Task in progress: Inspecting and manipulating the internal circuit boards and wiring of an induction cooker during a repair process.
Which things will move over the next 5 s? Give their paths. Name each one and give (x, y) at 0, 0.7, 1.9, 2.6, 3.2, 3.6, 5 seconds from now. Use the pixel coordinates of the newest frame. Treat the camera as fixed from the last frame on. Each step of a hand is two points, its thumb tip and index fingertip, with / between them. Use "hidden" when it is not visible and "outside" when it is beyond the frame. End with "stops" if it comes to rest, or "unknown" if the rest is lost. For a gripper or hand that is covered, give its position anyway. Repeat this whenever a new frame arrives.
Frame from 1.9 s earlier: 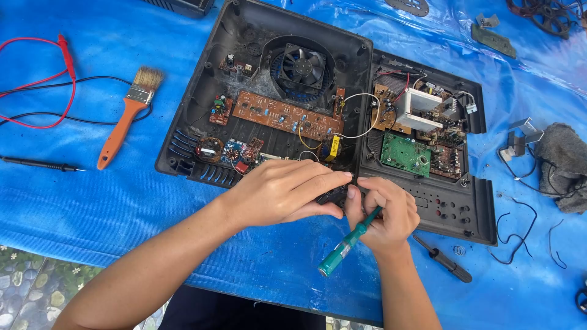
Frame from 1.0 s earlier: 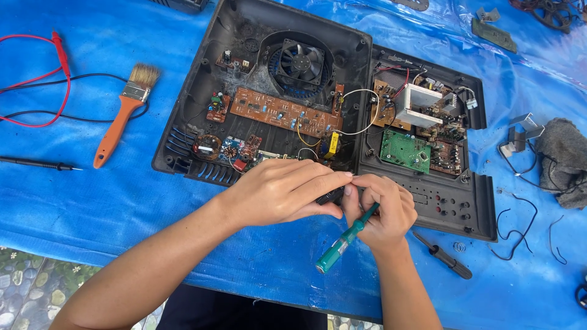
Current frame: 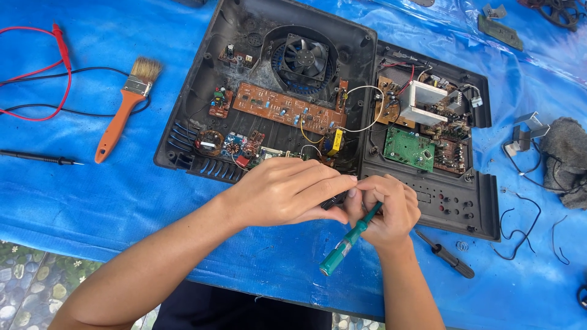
teal tester screwdriver: (350, 239) (347, 238) (347, 238) (343, 240) (344, 240) (342, 240) (426, 156)
small green circuit board with black block: (336, 199) (334, 202) (334, 205) (333, 200) (335, 198) (335, 200) (327, 171)
left hand: (348, 216)/(357, 182) (346, 220)/(355, 184) (343, 229)/(351, 190) (345, 220)/(361, 183) (344, 220)/(351, 180) (344, 222)/(353, 183) (334, 202)/(338, 162)
right hand: (358, 184)/(359, 185) (357, 185)/(357, 186) (356, 186)/(360, 187) (353, 183)/(352, 185) (351, 186)/(352, 180) (355, 189)/(353, 188) (405, 172)/(387, 155)

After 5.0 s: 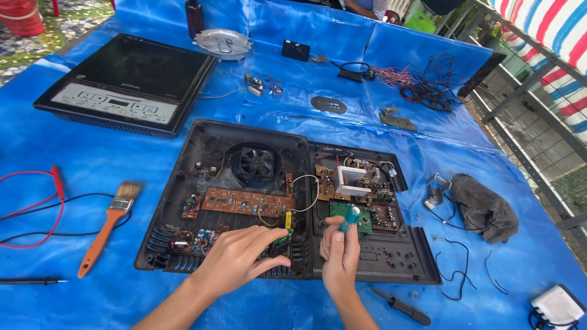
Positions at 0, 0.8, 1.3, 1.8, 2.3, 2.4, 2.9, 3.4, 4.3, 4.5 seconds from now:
teal tester screwdriver: (350, 218) (349, 249) (330, 268) (324, 257) (328, 255) (328, 265) (323, 254) (328, 254) (334, 251) (328, 249)
small green circuit board with black block: (279, 242) (282, 230) (274, 223) (274, 226) stops
left hand: (289, 266)/(286, 233) (285, 245)/(283, 221) (282, 237)/(274, 213) (284, 237)/(282, 213) (283, 238)/(284, 216) (285, 240)/(284, 217) (281, 236)/(279, 213) (280, 236)/(279, 213) (280, 237)/(276, 216) (280, 238)/(275, 217)
right hand: (338, 233)/(325, 222) (334, 243)/(335, 233) (317, 269)/(320, 253) (306, 251)/(304, 239) (311, 247)/(310, 237) (309, 261)/(309, 248) (307, 246)/(305, 239) (309, 247)/(310, 237) (318, 242)/(318, 231) (312, 241)/(315, 232)

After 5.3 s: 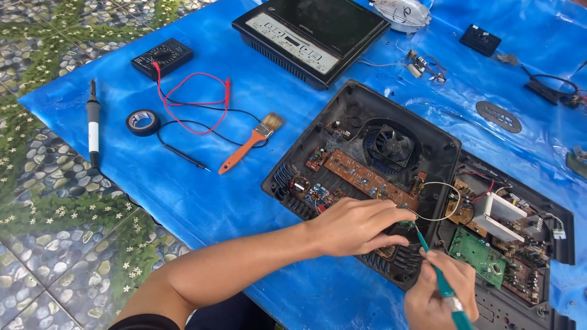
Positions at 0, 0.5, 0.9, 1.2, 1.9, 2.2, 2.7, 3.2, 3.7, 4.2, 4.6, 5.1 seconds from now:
teal tester screwdriver: (441, 280) (452, 281) (447, 285) (453, 290) (460, 294) (454, 295) (452, 296) (448, 295) (479, 314) (448, 264) (446, 261) (460, 261)
small green circuit board with black block: (400, 226) (405, 227) (403, 227) (406, 228) (412, 223) (419, 221) (419, 222) (421, 228) (426, 221) (427, 247) (437, 244) (458, 267)
left hand: (405, 244)/(411, 216) (407, 243)/(415, 216) (407, 245)/(412, 217) (410, 247)/(415, 219) (410, 243)/(417, 218) (410, 244)/(417, 218) (411, 245)/(418, 217) (410, 247)/(420, 223) (410, 240)/(416, 214) (399, 245)/(412, 248) (410, 239)/(415, 238) (413, 266)/(433, 230)
right hand: (425, 263)/(430, 254) (437, 264)/(444, 254) (432, 271)/(435, 259) (441, 279)/(442, 267) (442, 273)/(445, 260) (437, 278)/(440, 265) (435, 279)/(437, 266) (434, 271)/(430, 265) (464, 287)/(457, 281) (422, 261)/(429, 242) (411, 257)/(431, 237) (436, 247)/(444, 240)

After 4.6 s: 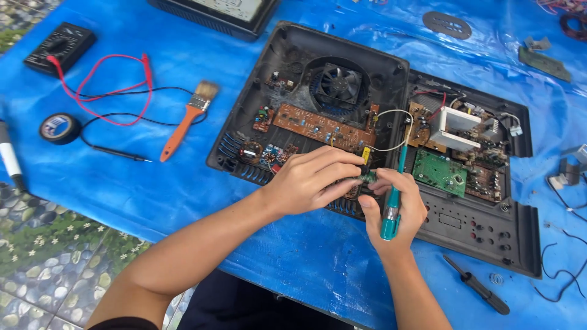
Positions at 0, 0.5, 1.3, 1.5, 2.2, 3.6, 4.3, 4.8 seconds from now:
teal tester screwdriver: (395, 191) (409, 186) (399, 189) (402, 190) (405, 191) (498, 137) (560, 115) outside
small green circuit board with black block: (365, 179) (371, 183) (311, 74) hidden hidden (310, 75) stops
left hand: (357, 179)/(360, 176) (366, 203)/(377, 164) (315, 57)/(310, 54) (308, 56)/(306, 52) (312, 67)/(301, 62) unknown
right hand: (362, 195)/(380, 171) (385, 179)/(392, 171) (376, 185)/(380, 175) (379, 184)/(383, 176) (385, 185)/(387, 177) (474, 129)/(478, 111) (528, 139)/(549, 96) (578, 107)/outside

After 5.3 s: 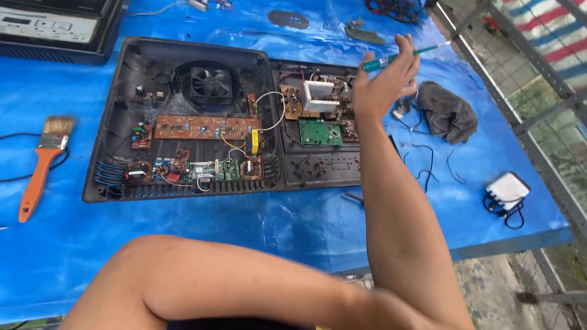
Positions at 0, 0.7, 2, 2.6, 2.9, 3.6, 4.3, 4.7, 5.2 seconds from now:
teal tester screwdriver: (402, 57) (392, 71) (393, 67) (299, 91) (232, 111) (340, 131) (346, 125) (332, 125) (327, 126)
left hand: outside (437, 329)/(454, 313) (417, 225)/(433, 233) (382, 219)/(394, 217) (359, 242)/(376, 220) (233, 138)/(211, 152) (249, 184)/(256, 188) (270, 204)/(263, 202) (270, 205)/(261, 204)
right hand: (374, 53)/(393, 40) (369, 68)/(385, 55) (367, 66)/(379, 53) (275, 99)/(276, 80) (225, 125)/(218, 119) (330, 137)/(332, 117) (332, 124)/(347, 117) (318, 122)/(324, 121) (313, 124)/(317, 123)

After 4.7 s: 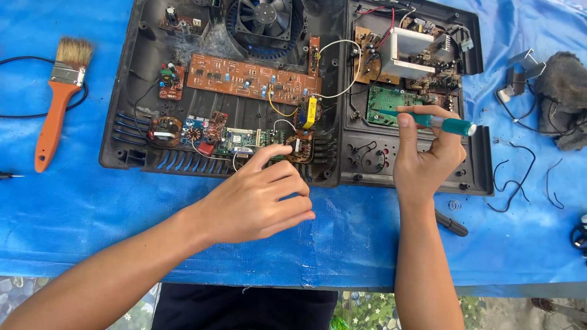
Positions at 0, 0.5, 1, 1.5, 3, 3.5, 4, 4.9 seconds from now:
teal tester screwdriver: (425, 120) (416, 119) (450, 130) (415, 125) (393, 132) (394, 138) (428, 139) (402, 146)
left hand: (314, 213)/(305, 208) (314, 217)/(303, 212) (322, 215)/(308, 214) (321, 216)/(305, 213) (317, 220)/(301, 213) (317, 222)/(300, 215) (317, 225)/(299, 220) (313, 227)/(295, 223)
right hand: (406, 111)/(414, 111) (396, 111)/(402, 110) (432, 119)/(460, 116) (398, 117)/(411, 123) (371, 127)/(383, 129) (373, 133)/(381, 140) (417, 128)/(417, 128) (396, 133)/(394, 141)

